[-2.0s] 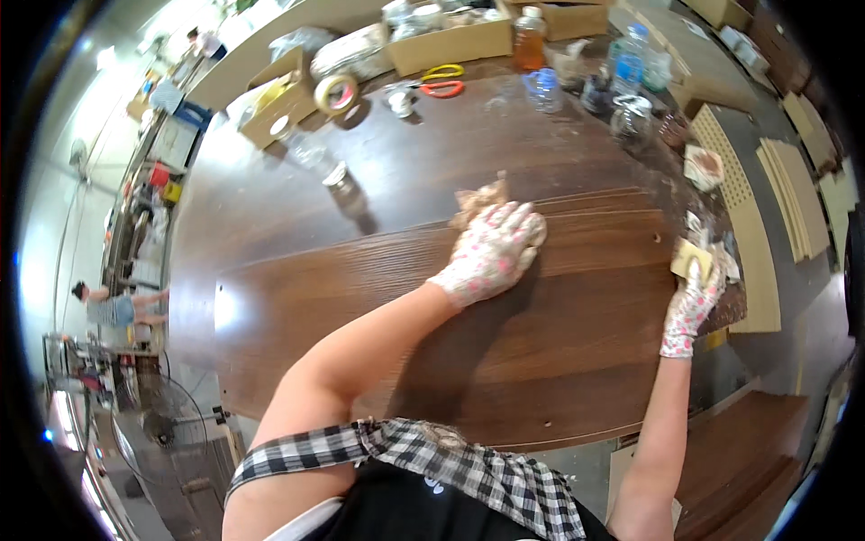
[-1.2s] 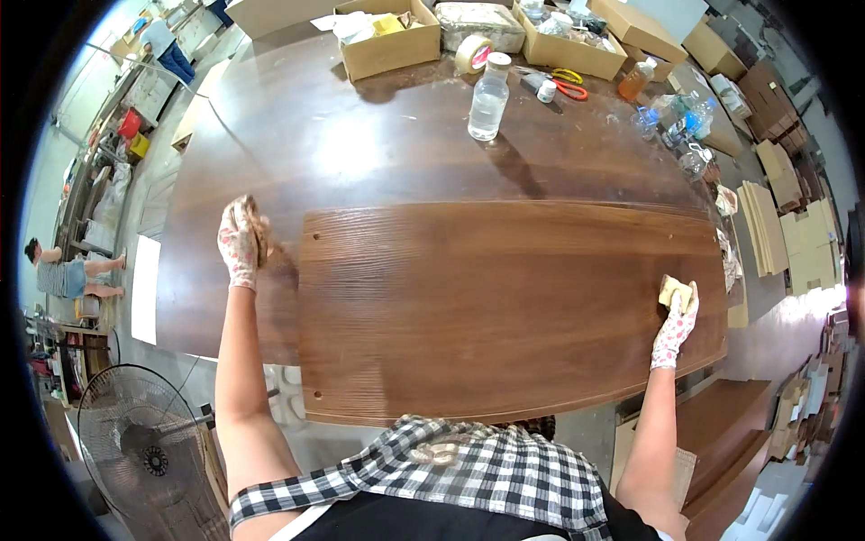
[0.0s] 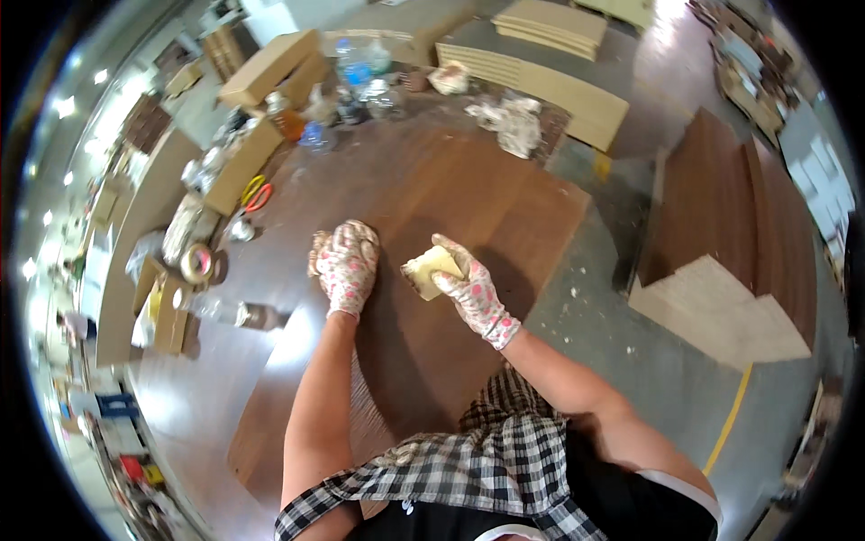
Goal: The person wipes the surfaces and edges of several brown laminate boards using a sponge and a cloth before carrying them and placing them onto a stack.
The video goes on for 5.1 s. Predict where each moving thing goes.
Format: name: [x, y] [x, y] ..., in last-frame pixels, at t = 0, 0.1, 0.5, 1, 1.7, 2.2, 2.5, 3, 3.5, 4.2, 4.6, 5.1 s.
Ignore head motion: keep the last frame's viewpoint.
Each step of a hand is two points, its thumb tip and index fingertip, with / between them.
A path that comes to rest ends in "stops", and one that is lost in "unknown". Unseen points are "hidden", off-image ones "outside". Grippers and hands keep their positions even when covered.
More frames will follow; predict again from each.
yellow sponge: [430, 272] [491, 263] [566, 250] [570, 260] [549, 300] [438, 461] [491, 379] [463, 431] [440, 454] [402, 533] [399, 532] [416, 514]
brown-stained cloth: [324, 249] [340, 234] [345, 231] [346, 232] [344, 229] [266, 357] [242, 409] [240, 419] [254, 416] [275, 402] stops
left hand: [369, 242]/[357, 229] [372, 229]/[362, 217] [363, 225]/[352, 212] [360, 226]/[349, 214] [359, 226]/[348, 211] [276, 356]/[266, 340] [251, 410]/[240, 394] [244, 420]/[235, 408] [278, 425]/[262, 407] [297, 408]/[281, 391] stops
right hand: [440, 276]/[443, 239] [487, 273]/[497, 233] [565, 264]/[581, 224] [565, 271]/[583, 236] [540, 322]/[555, 279] [447, 459]/[447, 432] [482, 387]/[498, 363] [458, 444]/[461, 420] [436, 461]/[436, 443] outside/[397, 523] outside/[380, 534] [424, 526]/[403, 507]

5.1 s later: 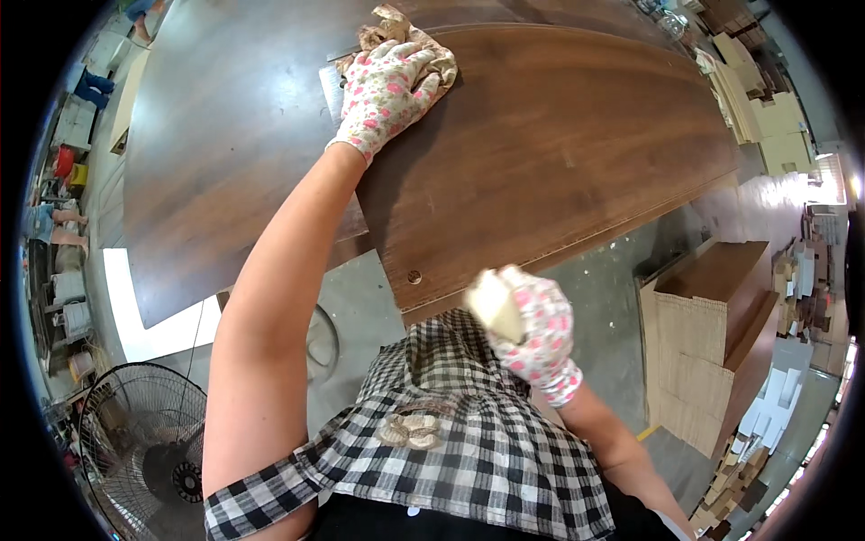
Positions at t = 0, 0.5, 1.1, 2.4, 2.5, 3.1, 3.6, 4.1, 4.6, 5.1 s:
yellow sponge: [495, 306] [426, 327] [426, 328] [615, 218] [609, 218] [602, 214] [710, 171] [700, 107] [686, 97] [693, 99]
brown-stained cloth: [404, 55] [373, 64] [391, 61] [387, 55] [386, 55] [359, 66] [546, 74] [667, 161] [695, 155] [516, 216]
left hand: [430, 78]/[423, 53] [399, 101]/[398, 72] [417, 85]/[412, 57] [407, 89]/[405, 65] [411, 87]/[409, 63] [380, 97]/[379, 66] [550, 110]/[552, 68] [661, 197]/[667, 174] [694, 190]/[710, 173] [527, 278]/[545, 233]
right hand: [478, 335]/[495, 284] [425, 356]/[410, 297] [443, 352]/[426, 305] [593, 227]/[599, 193] [608, 225]/[616, 194] [603, 221]/[608, 186] [708, 179]/[713, 154] [707, 109]/[696, 97] [693, 97]/[683, 91] [705, 100]/[698, 94]

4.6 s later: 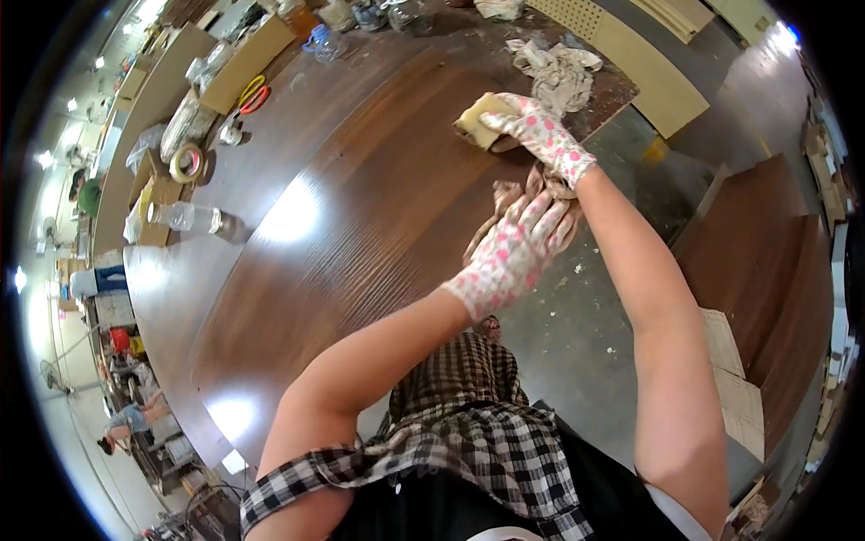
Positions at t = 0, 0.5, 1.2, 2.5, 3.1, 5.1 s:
yellow sponge: [485, 119] [519, 95] [571, 74] [494, 107] outside outside
brown-stained cloth: [524, 206] [324, 395] [246, 458] [329, 285] [339, 271] [589, 150]
left hand: [537, 259]/[562, 216] [347, 428]/[340, 403] [252, 454]/[243, 450] [381, 336]/[367, 306] [389, 306]/[375, 282] unknown
right hand: [483, 119]/[488, 104] [526, 89]/[522, 79] [569, 69]/[571, 61] [489, 114]/[507, 79] outside [557, 179]/[575, 161]

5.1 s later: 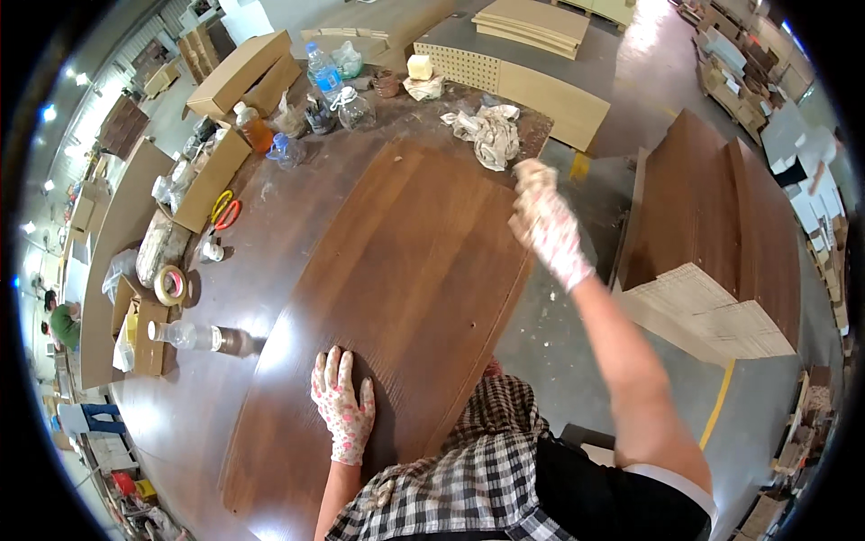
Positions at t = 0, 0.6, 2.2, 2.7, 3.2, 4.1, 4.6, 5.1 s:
brown-stained cloth: [531, 187] [378, 317] [277, 396] [320, 414] [327, 402] [322, 386] [299, 510] [304, 520]
off-white cloth: [488, 133] [488, 133] [368, 291] [298, 346] [324, 297] [295, 315] [337, 258] [260, 510]
right hand: [515, 219]/[524, 200] [438, 134]/[445, 111] [394, 299]/[384, 283] [308, 338]/[283, 333] [327, 303]/[302, 290] [302, 340]/[283, 335] [325, 269]/[322, 264] [248, 499]/[243, 499]

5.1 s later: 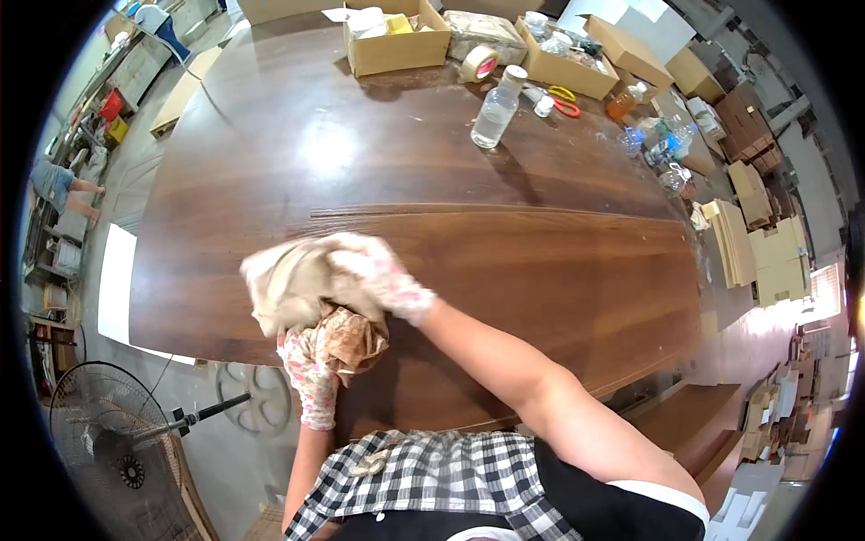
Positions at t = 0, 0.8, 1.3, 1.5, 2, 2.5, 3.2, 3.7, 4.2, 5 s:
brown-stained cloth: [346, 342] [382, 322] [361, 316] [347, 317] [352, 316] [374, 312] [336, 301] [333, 305] [335, 317] [324, 318]
off-white cloth: [300, 280] [354, 199] [378, 222] [593, 255] [497, 210] [265, 253] [668, 274] [441, 329] [393, 350] [629, 328]
left hand: [327, 340]/[323, 330] [356, 322]/[347, 320] [319, 326]/[316, 313] [319, 325]/[310, 318] [326, 327]/[316, 318] [344, 318]/[333, 311] [313, 303]/[306, 302] [302, 308]/[298, 292] [311, 295]/[323, 281] [297, 294]/[307, 276]
right hand: [337, 261]/[323, 252] [349, 232]/[346, 221] [435, 232]/[427, 218] [622, 252]/[620, 244] [509, 216]/[507, 203] [264, 238]/[259, 232] [658, 283]/[665, 273] [508, 297]/[486, 280] [362, 389]/[359, 372] [629, 355]/[641, 341]

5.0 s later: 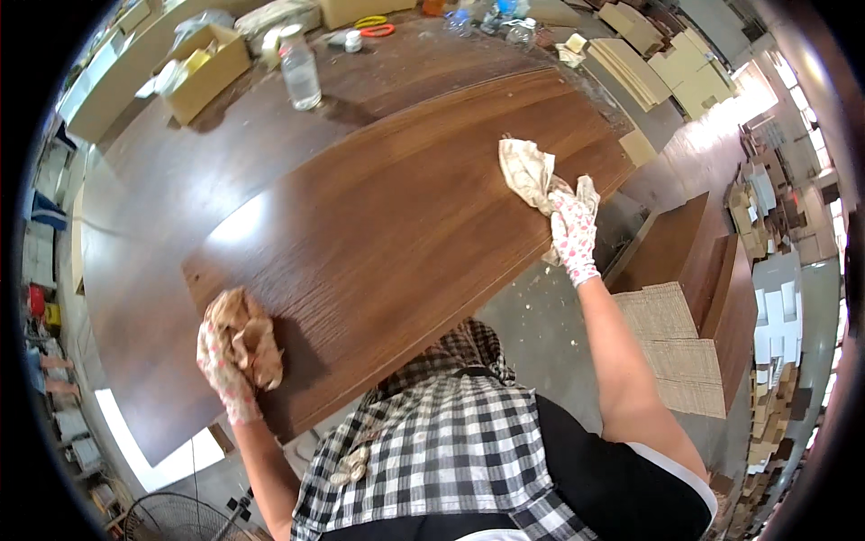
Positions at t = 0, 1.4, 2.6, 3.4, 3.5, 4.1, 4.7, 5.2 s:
brown-stained cloth: [246, 337] [270, 364] [565, 279] [487, 342] [486, 342] [485, 346] [479, 339] [472, 342]
off-white cloth: [541, 183] [607, 116] stops
brown laminate board: [412, 237] [426, 216] [412, 211] [418, 210] [416, 213] [405, 223] [409, 216] [415, 213]
left hand: [211, 330]/[215, 311] [218, 349]/[208, 348] [565, 261]/[582, 250] [439, 317]/[455, 316] [434, 316]/[451, 314] [441, 320]/[458, 335] [440, 316]/[451, 319] [434, 314]/[442, 313]
right hand: [556, 208]/[560, 188] [605, 145]/[613, 140] [600, 159]/[606, 146] [485, 135]/[488, 135] [474, 132]/[478, 133] [468, 129]/[474, 128] [614, 153]/[622, 144] [632, 224]/[616, 231]

